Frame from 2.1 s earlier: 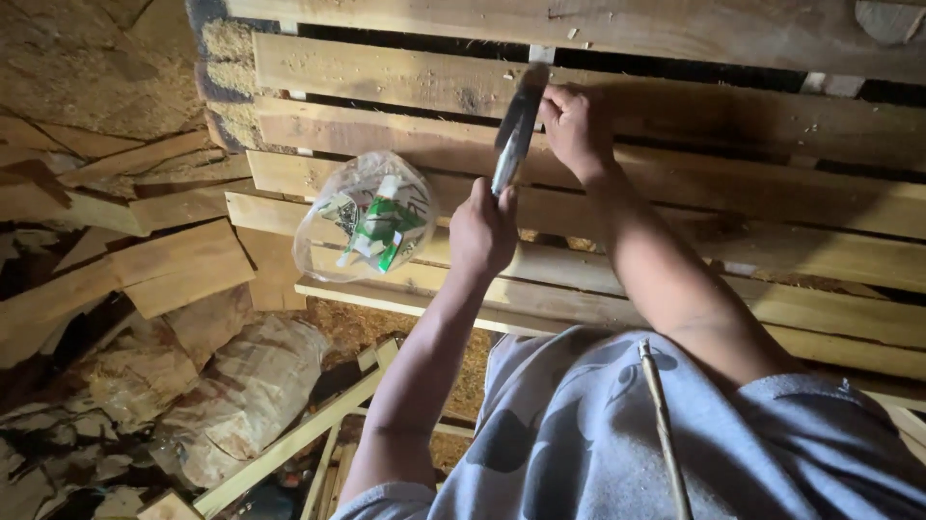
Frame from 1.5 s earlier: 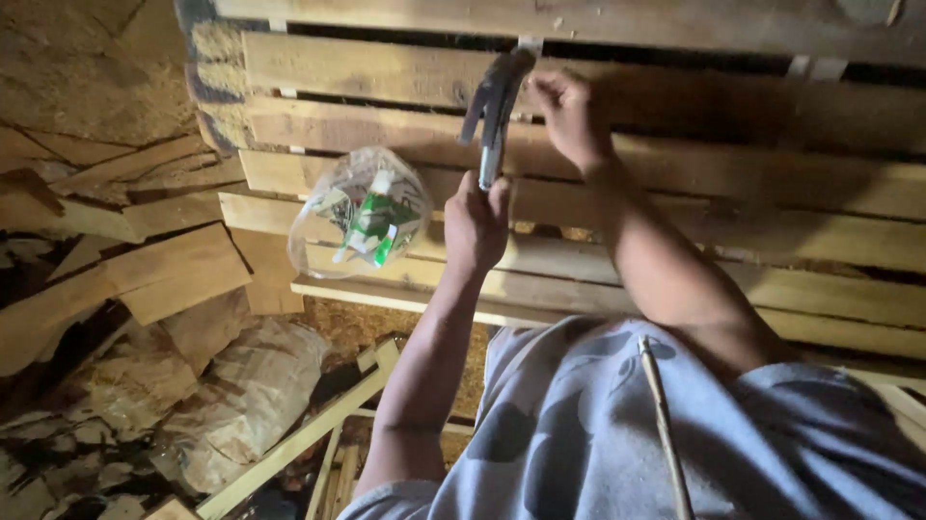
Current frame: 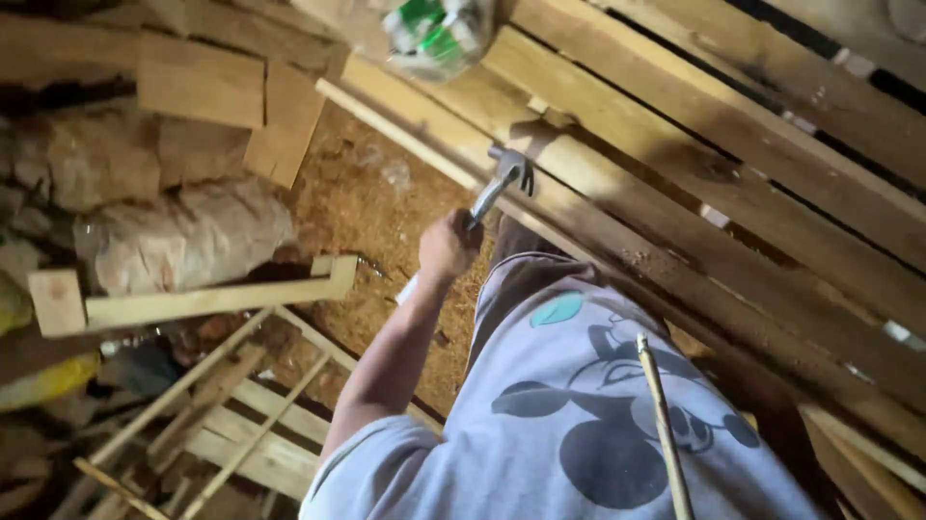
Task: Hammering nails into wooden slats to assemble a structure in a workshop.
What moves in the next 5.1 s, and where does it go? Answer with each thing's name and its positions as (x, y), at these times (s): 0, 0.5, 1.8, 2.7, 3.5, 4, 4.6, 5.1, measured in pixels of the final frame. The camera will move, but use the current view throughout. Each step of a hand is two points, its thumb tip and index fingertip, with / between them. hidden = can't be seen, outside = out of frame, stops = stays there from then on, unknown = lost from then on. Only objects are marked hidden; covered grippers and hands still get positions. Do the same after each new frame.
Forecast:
claw hammer with metal handle: (480, 207) (417, 157) (412, 147) stops
clear plastic nail container with green label: (431, 29) (431, 29) (426, 15) (436, 25) (435, 24) (432, 10) outside outside
left hand: (482, 227)/(472, 227) (420, 155)/(420, 143) (419, 23)/(433, 11) (434, 11)/outside (440, 5)/outside (436, 6)/outside outside outside
right hand: (695, 324)/(699, 334) (624, 215)/(634, 205) (448, 34)/outside (447, 55)/(431, 41) (455, 45)/(434, 44) (453, 48)/(450, 52) outside outside

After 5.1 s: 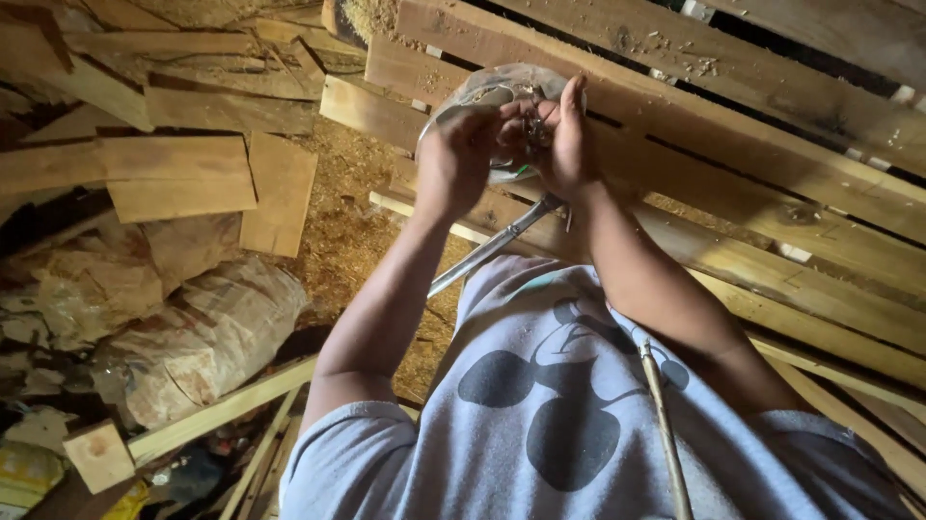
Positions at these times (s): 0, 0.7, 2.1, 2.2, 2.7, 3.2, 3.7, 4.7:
claw hammer with metal handle: (495, 244) (495, 244) (495, 244) (495, 244) (499, 237) (503, 229) (508, 222) (614, 157)
clear plastic nail container with green label: (495, 116) (495, 116) (505, 116) (497, 98) outside stops
handful of metal nails: (534, 130) (541, 148) (620, 181) (636, 172) (640, 158) hidden hidden hidden
left hand: (501, 128)/(510, 115) (449, 140)/(444, 116) (441, 82)/(441, 96) (432, 63)/(432, 77) (601, 178)/(620, 160) (628, 184)/(625, 179) (521, 236)/(501, 231) (627, 177)/(605, 180)
right hand: (585, 81)/(504, 117) (589, 77)/(505, 128) (640, 136)/(598, 162) (676, 126)/(613, 151) (707, 116)/(615, 147) (619, 189)/(619, 200) (693, 116)/(688, 117) (672, 114)/(664, 118)

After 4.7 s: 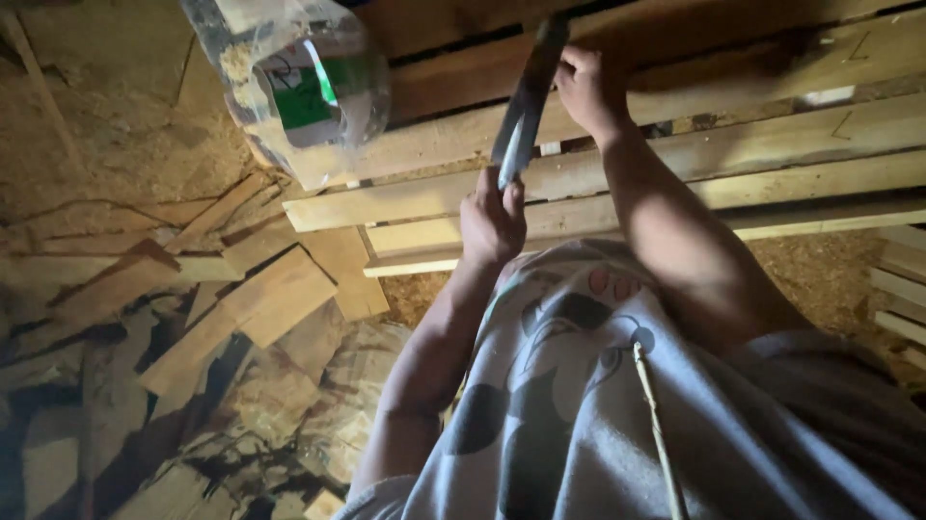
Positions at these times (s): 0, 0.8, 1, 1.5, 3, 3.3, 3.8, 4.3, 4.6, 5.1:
claw hammer with metal handle: (517, 144) (533, 151) (502, 152) (489, 170) (545, 190) (554, 203) (544, 197) (525, 204) (497, 233) (512, 236)
left hand: (514, 177)/(504, 185) (559, 189)/(548, 198) (535, 187)/(534, 192) (504, 204)/(492, 212) (553, 212)/(536, 200) (569, 227)/(558, 222) (549, 233)/(543, 234) (535, 244)/(515, 241) (504, 264)/(488, 270) (509, 268)/(493, 273)
right hand: (554, 61)/(549, 69) (556, 157)/(540, 181) (553, 186)/(551, 194) (557, 117)/(562, 125) (591, 167)/(537, 158) (560, 186)/(537, 156) (560, 228)/(564, 245) (582, 205)/(587, 210) (560, 183)/(556, 177) (553, 190)/(552, 184)

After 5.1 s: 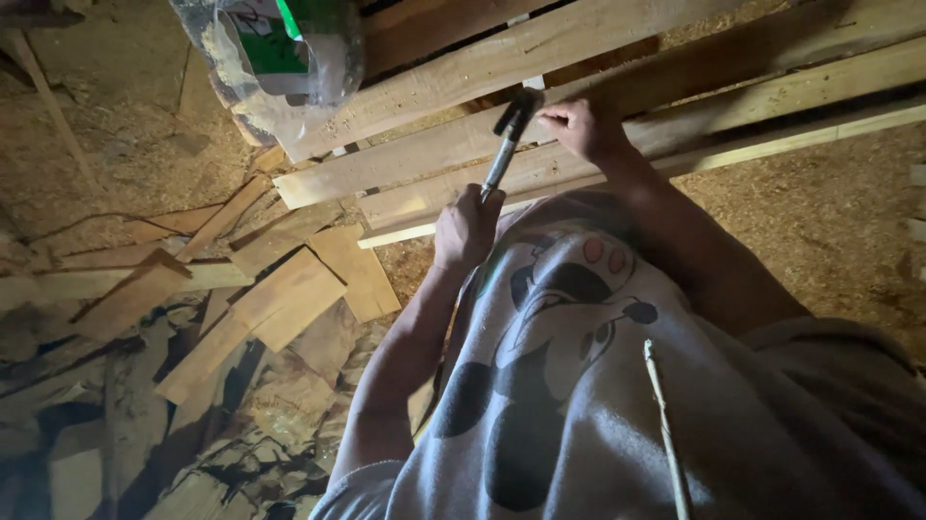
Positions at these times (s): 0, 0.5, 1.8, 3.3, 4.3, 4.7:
claw hammer with metal handle: (499, 165) (505, 172) outside hidden hidden hidden
left hand: (498, 196)/(483, 209) (497, 205)/(485, 204) outside unknown
right hand: (541, 121)/(540, 116) (549, 118)/(560, 127) outside outside outside outside

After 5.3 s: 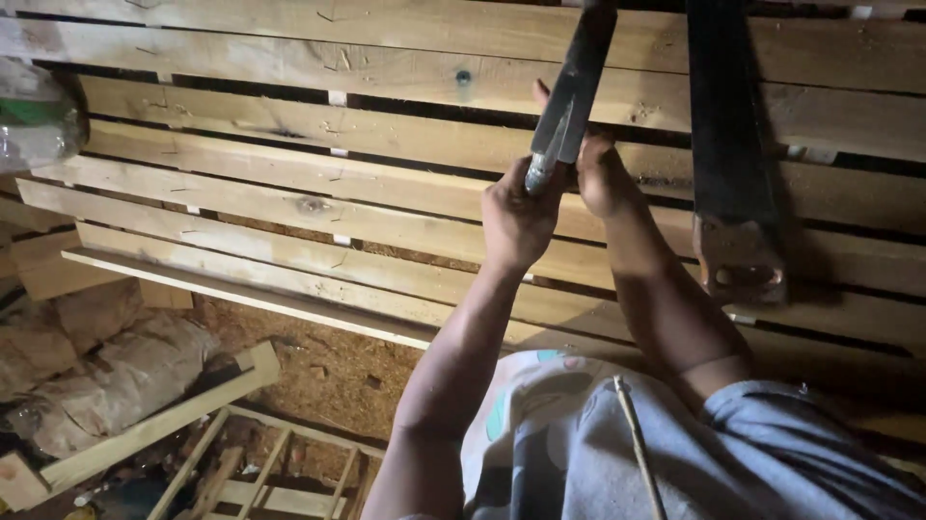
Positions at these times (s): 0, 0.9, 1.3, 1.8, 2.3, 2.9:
claw hammer with metal handle: (547, 156) (509, 134) (537, 101) (540, 97) (524, 157) (558, 197)
left hand: (560, 168)/(550, 178) (530, 170)/(521, 181) (543, 140)/(532, 158) (545, 134)/(530, 150) (545, 180)/(534, 175) (549, 232)/(541, 221)
right hand: (594, 111)/(526, 101) (593, 23)/(586, 26) (565, 39)/(560, 36) (571, 47)/(561, 44) (625, 101)/(559, 70) (559, 195)/(543, 180)

